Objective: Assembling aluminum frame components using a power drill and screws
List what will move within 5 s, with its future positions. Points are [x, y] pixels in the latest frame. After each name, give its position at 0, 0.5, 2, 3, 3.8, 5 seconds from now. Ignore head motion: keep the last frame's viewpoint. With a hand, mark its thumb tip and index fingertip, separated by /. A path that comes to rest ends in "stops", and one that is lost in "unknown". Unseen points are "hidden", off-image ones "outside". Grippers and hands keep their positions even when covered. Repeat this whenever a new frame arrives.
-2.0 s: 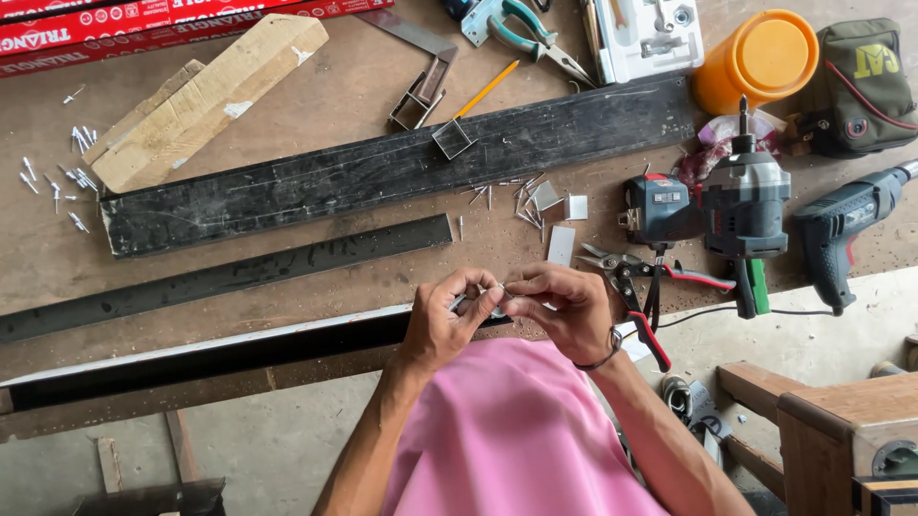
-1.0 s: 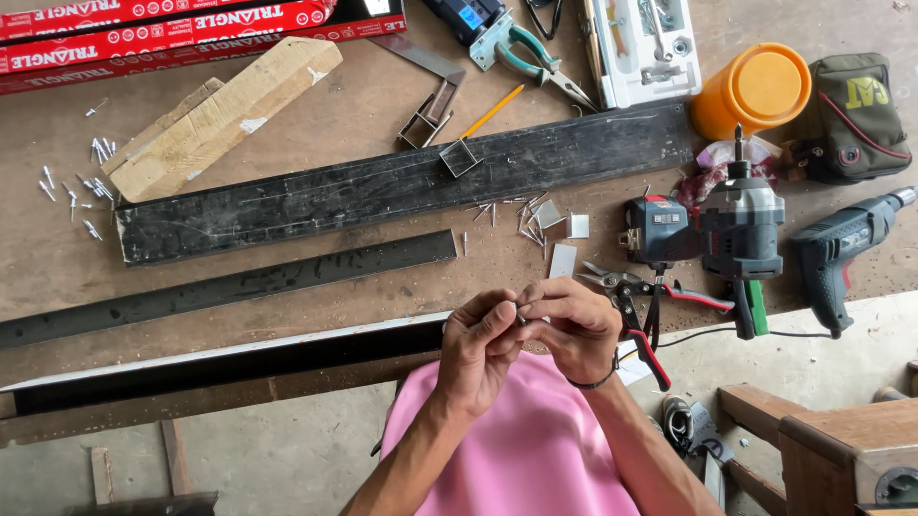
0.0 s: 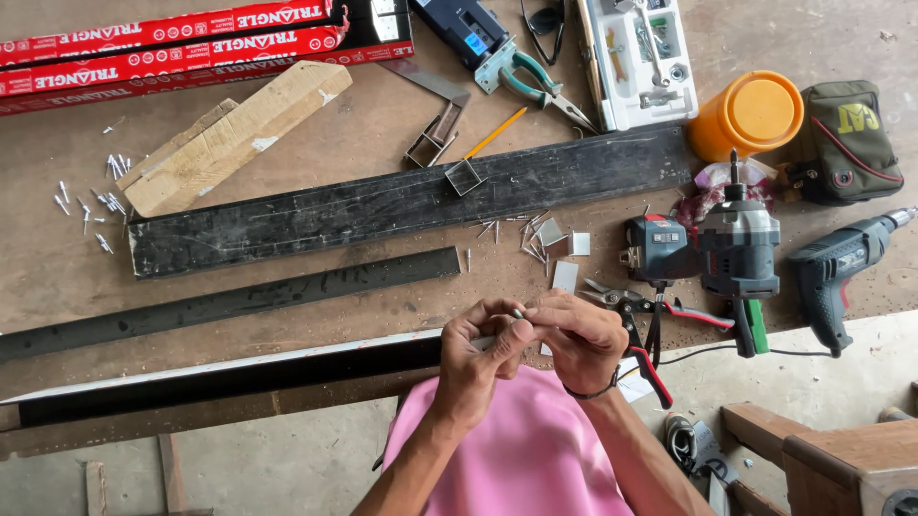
small square aluminum plate: [514, 317] [479, 322] [533, 324] [660, 341] [673, 357] [632, 445]
small silver screw: [518, 312] hidden [510, 280] stops
teal-handled needle-nose pliers: [551, 96] [551, 96] [551, 96] [551, 96] [542, 100] [467, 418]
left hand: [523, 329]/[523, 319] [470, 296]/[495, 268] [529, 324]/[530, 309] [597, 331]/[592, 327] [519, 104]/[528, 92] [505, 463]/[496, 471]
right hand: [528, 331]/[528, 320] [492, 330]/[494, 333] [566, 332]/[560, 322] [663, 341]/[653, 338] [680, 360]/[671, 361] [632, 453]/[611, 442]

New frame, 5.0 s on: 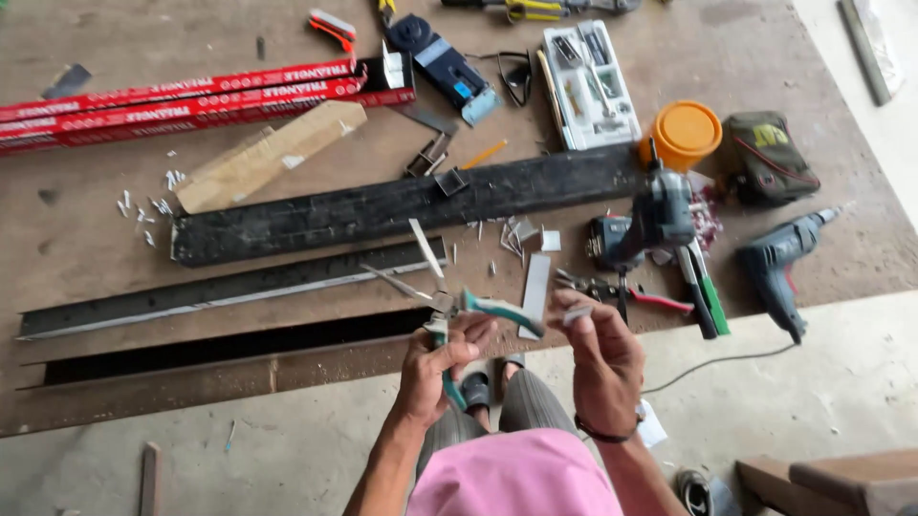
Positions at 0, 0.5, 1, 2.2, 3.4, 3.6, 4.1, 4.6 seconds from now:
small square aluminum plate: [577, 314] [588, 378] [678, 326] [603, 345] [574, 326] [578, 328] stops
teal-handled needle-nose pliers: [445, 318] [522, 353] [649, 384] [591, 394] [542, 375] [542, 376] [546, 373] [551, 368]
dark blue corded drill: [780, 255] [780, 255] [780, 255] [790, 241] [699, 418] [703, 416] [709, 402] [693, 404]
left hand: [476, 353]/[468, 358] [549, 365]/[546, 394] [678, 396]/[669, 396] [606, 410]/[597, 391] [547, 385]/[547, 392] [542, 389]/[541, 390] [548, 384]/[547, 387] [549, 380]/[552, 386]
right hand: [576, 319]/[561, 316] [599, 376]/[588, 378] [686, 326]/[672, 326] [755, 274]/[817, 225] [723, 469]/[704, 391] [725, 465]/[705, 388] [731, 451]/[708, 374] [710, 454]/[701, 372]

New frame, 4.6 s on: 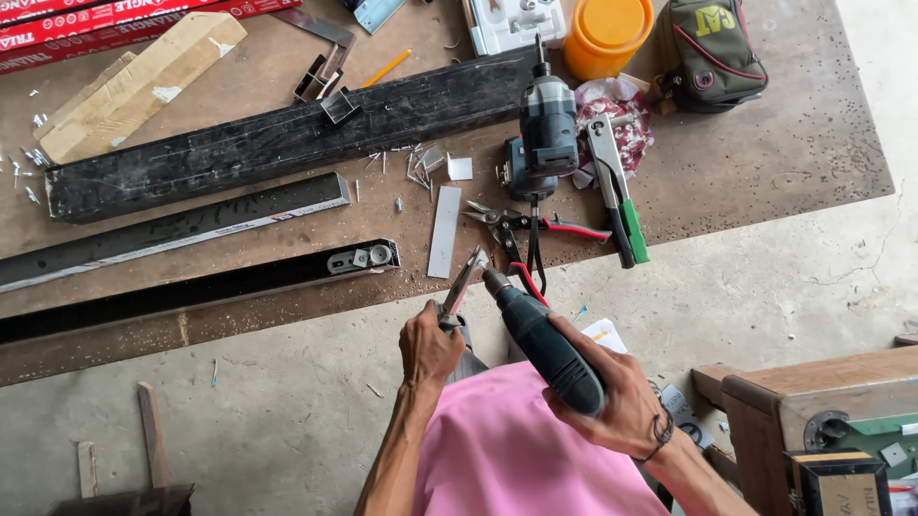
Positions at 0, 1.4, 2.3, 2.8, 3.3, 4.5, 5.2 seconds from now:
small square aluminum plate: [480, 261] [479, 262] [473, 261] [464, 269] [470, 289] hidden [417, 222]
teal-handled needle-nose pliers: [449, 310] [447, 311] [446, 311] [447, 325] [475, 343] [264, 239] [289, 242]
dark blue corded drill: [549, 348] [558, 344] [599, 346] [748, 249] [768, 154] [765, 179] [765, 179]
left hand: [445, 322]/[448, 328] [445, 322]/[445, 327] [455, 322]/[452, 334] [470, 334]/[463, 343] [488, 358]/[503, 373] [263, 257]/[259, 237] [344, 235]/[345, 218]
right hand: [550, 400]/[553, 317] [560, 392]/[558, 312] [612, 395]/[607, 317] [703, 295]/[750, 245] [709, 182]/[769, 127] [496, 327]/[508, 320] [421, 217]/[426, 217]

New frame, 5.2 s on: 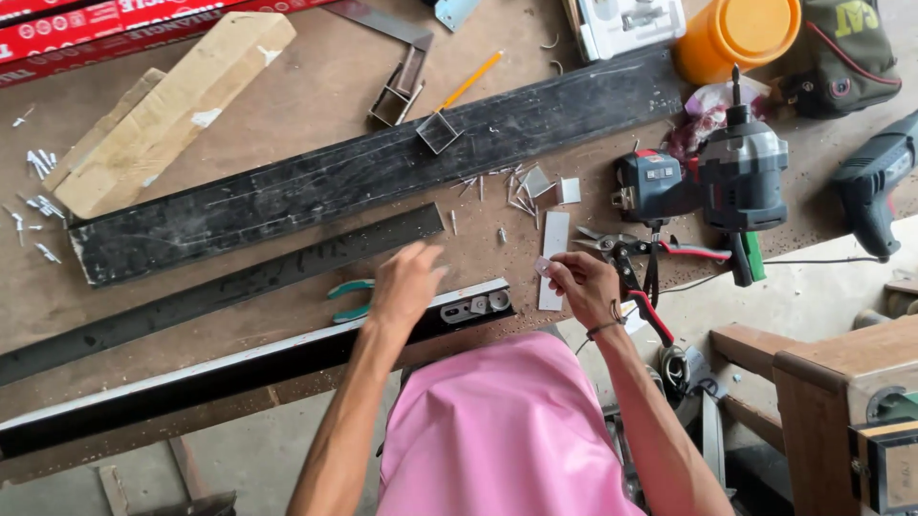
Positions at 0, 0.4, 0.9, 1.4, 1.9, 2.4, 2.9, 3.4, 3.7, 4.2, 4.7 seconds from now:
small square aluminum plate: [544, 267] [551, 262] [551, 253] [544, 254] [509, 270] [461, 326] [456, 320] [455, 319] hidden hidden hidden
small silver screw: [502, 235] [511, 243] [524, 254] [541, 269] [507, 282] [455, 328] [448, 324] [451, 313] hidden hidden hidden
left hand: [446, 276]/[441, 256] [510, 242]/[509, 239] [506, 242]/[503, 245] [536, 273]/[538, 274] [504, 273]/[501, 276] [459, 327]/[460, 322] [451, 330]/[445, 324] [449, 327]/[446, 320] [456, 319]/[446, 321] [449, 321]/[446, 324] [451, 326]/[447, 327]
right hand: [551, 264]/[551, 260] [560, 264]/[560, 256] [558, 256]/[557, 249] [555, 260]/[555, 249] [519, 279]/[521, 270] [465, 335]/[465, 326] [474, 323]/[465, 306] [470, 320]/[466, 317] [472, 319]/[471, 318] [471, 324]/[479, 325] [467, 322]/[476, 326]

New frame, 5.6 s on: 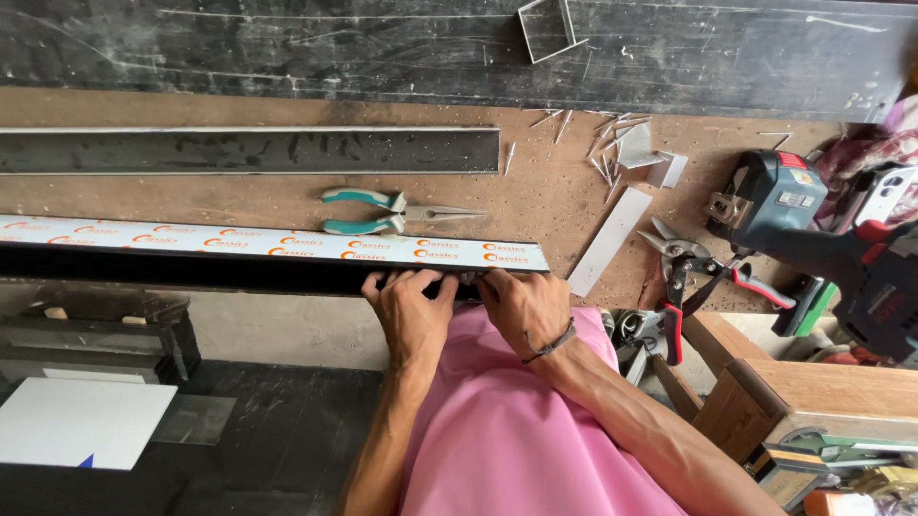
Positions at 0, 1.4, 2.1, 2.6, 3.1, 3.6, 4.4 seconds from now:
cordless impact driver: [878, 294] outside [725, 456] [502, 371] [495, 360] [472, 355] [468, 343]
left hand: [451, 276]/[445, 279] [434, 296]/[435, 294] [444, 289]/[453, 282] [458, 274]/[445, 277] [457, 268]/[441, 274] [439, 273]/[441, 270] [436, 271]/[440, 279]
right hand: [484, 287]/[496, 290] [768, 278]/[845, 244] [753, 406]/[776, 379] [501, 396]/[517, 387] [493, 390]/[511, 368] [470, 388]/[492, 296] [476, 367]/[482, 307]

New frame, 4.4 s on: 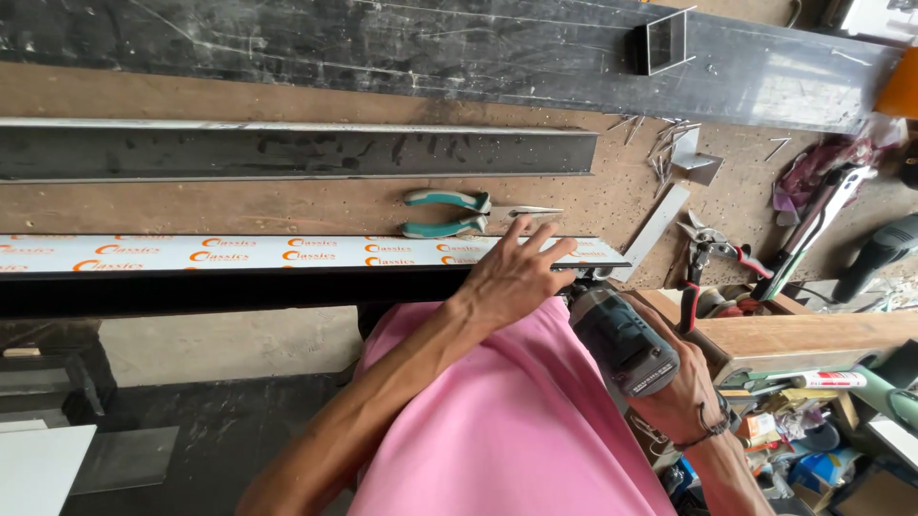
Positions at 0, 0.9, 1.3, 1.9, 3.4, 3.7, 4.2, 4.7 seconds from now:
cordless impact driver: [622, 338] [618, 346] [622, 348] [639, 340] [628, 343] [617, 344] [600, 346] [608, 336]
left hand: [557, 273]/[558, 280] [485, 264]/[499, 250] [484, 266]/[498, 249] [482, 268]/[490, 253] [484, 269]/[487, 247] [482, 264]/[485, 247] stops
right hand: [615, 359]/[616, 304] [625, 367]/[614, 306] [625, 375]/[617, 302] [608, 367]/[606, 298] [619, 363]/[617, 295] [608, 360]/[605, 286] stops

